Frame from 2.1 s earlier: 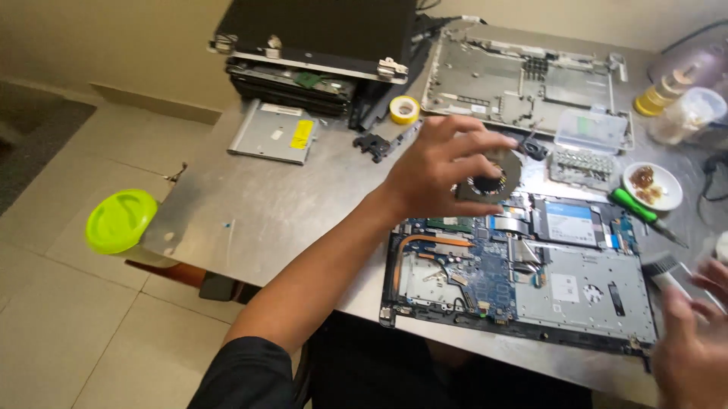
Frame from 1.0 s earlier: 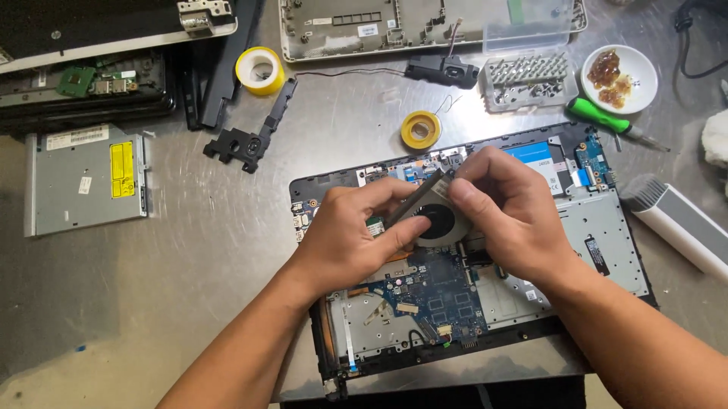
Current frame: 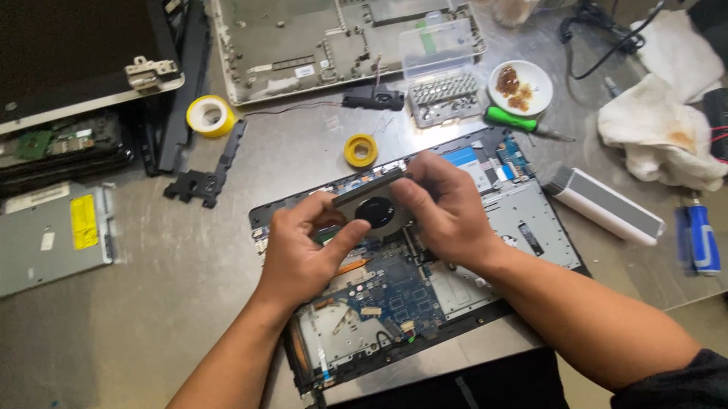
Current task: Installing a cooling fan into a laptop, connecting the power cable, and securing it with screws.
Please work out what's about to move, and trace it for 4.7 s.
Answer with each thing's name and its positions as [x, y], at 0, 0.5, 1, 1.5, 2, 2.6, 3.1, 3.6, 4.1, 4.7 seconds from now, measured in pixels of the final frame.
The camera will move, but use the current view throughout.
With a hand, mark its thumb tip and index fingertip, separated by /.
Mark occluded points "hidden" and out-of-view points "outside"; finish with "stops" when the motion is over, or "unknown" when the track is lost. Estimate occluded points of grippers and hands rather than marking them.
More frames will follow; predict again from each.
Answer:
grey laptop cooling fan: [374, 208] [369, 220] [371, 202] [364, 198] [367, 199] [363, 199] [349, 258] [339, 311] [363, 302] [352, 354]
left hand: [365, 222]/[360, 217] [355, 234]/[350, 218] [351, 217]/[342, 198] [341, 208]/[346, 196] [337, 208]/[341, 185] [342, 218]/[315, 145] [332, 261]/[331, 224] [330, 303]/[339, 261] [271, 338]/[239, 272] [338, 384]/[319, 331]
right hand: [400, 180]/[402, 198] [383, 227]/[389, 212] [396, 192]/[401, 182] [387, 186]/[381, 189] [405, 175]/[377, 184] [409, 178]/[376, 164] [383, 247]/[372, 219] [374, 301]/[366, 276] [364, 271]/[356, 236] [345, 318]/[335, 285]

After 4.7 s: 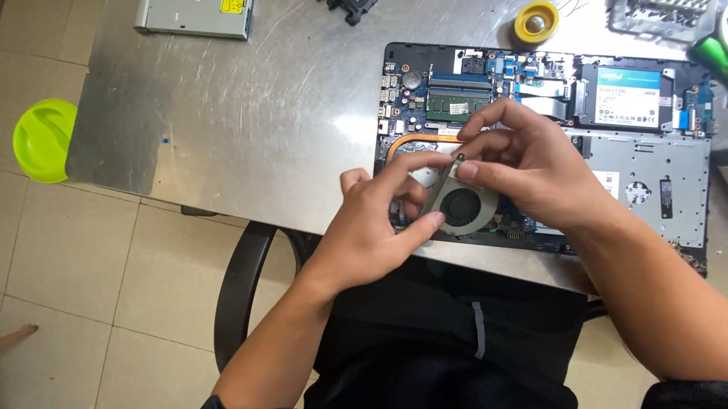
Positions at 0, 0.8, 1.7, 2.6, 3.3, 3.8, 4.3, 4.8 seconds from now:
grey laptop cooling fan: [461, 202] [421, 194] [420, 194] [455, 150] [458, 153] [485, 126] [530, 100] [512, 107]
left hand: [438, 219]/[447, 163] [404, 210]/[396, 150] [404, 248]/[390, 155] [406, 226]/[401, 217] [395, 231]/[385, 223] [394, 227]/[388, 228] [411, 249]/[395, 227] [408, 239]/[396, 224]
right hand: [465, 169]/[467, 137] [423, 226]/[426, 153] [427, 222]/[429, 157] [462, 184]/[479, 113] [466, 190]/[478, 115] [493, 161]/[514, 95] [528, 131]/[572, 77] [493, 169]/[510, 132]

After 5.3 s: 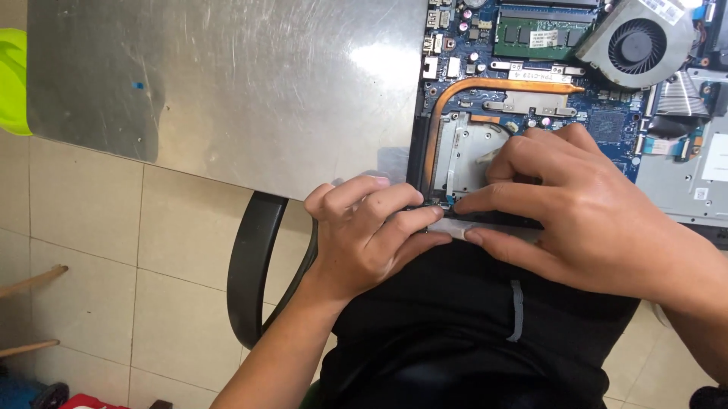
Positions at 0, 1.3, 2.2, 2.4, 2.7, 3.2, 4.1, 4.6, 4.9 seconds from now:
right hand: [472, 238]/[463, 205] [486, 195]/[462, 179] [467, 198]/[445, 197] [458, 200]/[461, 201] [451, 186]/[461, 185] [454, 186]/[449, 185] [455, 169]/[446, 181] [459, 171]/[449, 180] [463, 177]/[455, 184]

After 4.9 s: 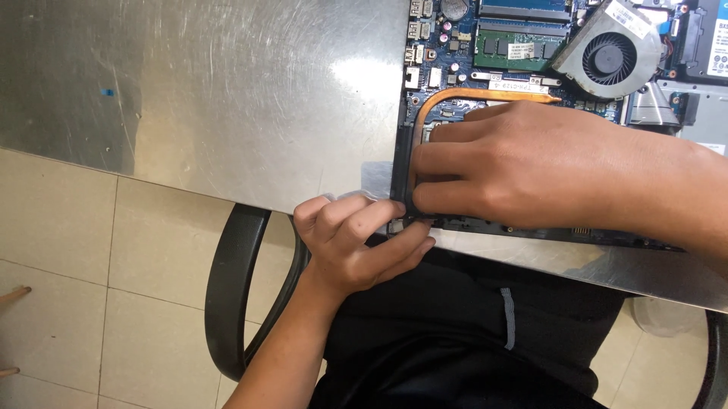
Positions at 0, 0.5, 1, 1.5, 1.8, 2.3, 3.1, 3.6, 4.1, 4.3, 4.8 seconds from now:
left hand: [428, 232]/[426, 224] [429, 233]/[427, 224] [427, 234]/[425, 224] [428, 228]/[427, 225] [428, 231]/[427, 224] [428, 235]/[431, 224] [429, 233]/[428, 224] [429, 231]/[423, 220] [430, 233]/[422, 220] [446, 245]/[427, 218] [452, 240]/[420, 221]
right hand: [445, 189]/[437, 196] [433, 187]/[444, 202] [433, 187]/[430, 196] [447, 185]/[432, 186] [439, 193]/[428, 194] [438, 196]/[429, 201] [434, 203]/[437, 201] [434, 208]/[435, 201] [436, 207]/[437, 201] [438, 207]/[439, 201] [440, 214]/[436, 208]

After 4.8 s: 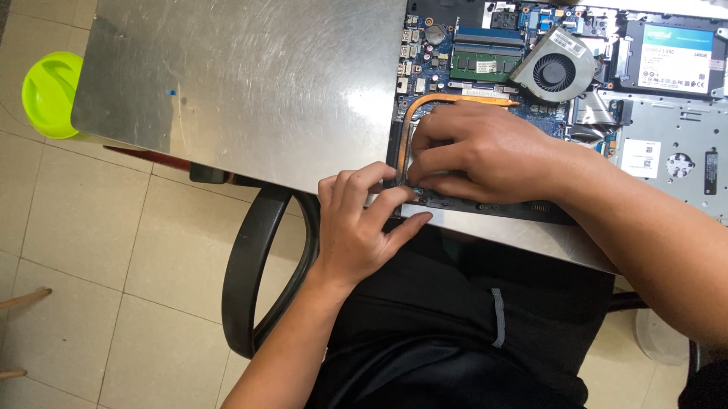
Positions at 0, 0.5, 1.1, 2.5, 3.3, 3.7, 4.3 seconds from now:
left hand: [430, 209]/[404, 193] [428, 210]/[412, 198] [425, 210]/[413, 197] [420, 207]/[414, 198] [410, 210]/[406, 189] [410, 208]/[406, 193] [417, 204]/[405, 193]

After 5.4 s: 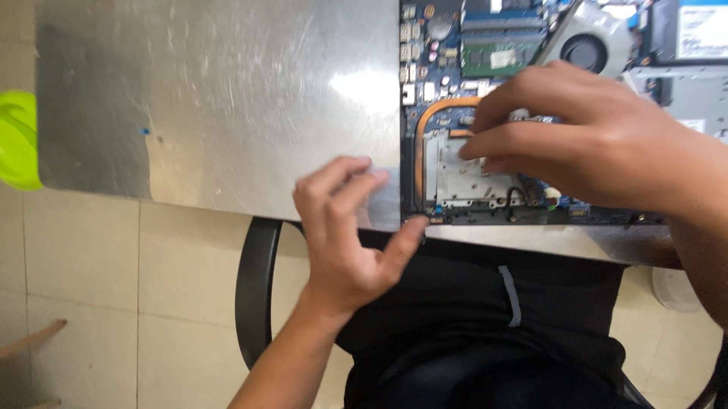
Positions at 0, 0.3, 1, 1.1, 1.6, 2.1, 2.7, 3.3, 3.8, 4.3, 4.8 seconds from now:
open laptop base with exposed motherboard: [591, 102] [605, 110] [582, 156] [579, 169] [561, 208] [453, 196] [439, 213] [450, 195] [449, 195] [446, 206] [442, 205]
left hand: [423, 218]/[381, 173] [469, 94]/[459, 9] [565, 82]/[488, 39] [557, 103]/[484, 65] [477, 197]/[431, 202] [355, 370]/[361, 311] [555, 366]/[477, 313] [524, 360]/[490, 312] [589, 389]/[586, 353] [633, 80]/[626, 60] [638, 79]/[651, 48]
right hand: [493, 167]/[473, 153] [627, 289]/[610, 256] [527, 298]/[500, 280] [526, 304]/[506, 289] [560, 373]/[554, 356] [634, 297]/[640, 298] [588, 87]/[589, 92] [613, 58]/[590, 47] [712, 76]/outside [660, 85]/[687, 68] [690, 63]/[694, 69]

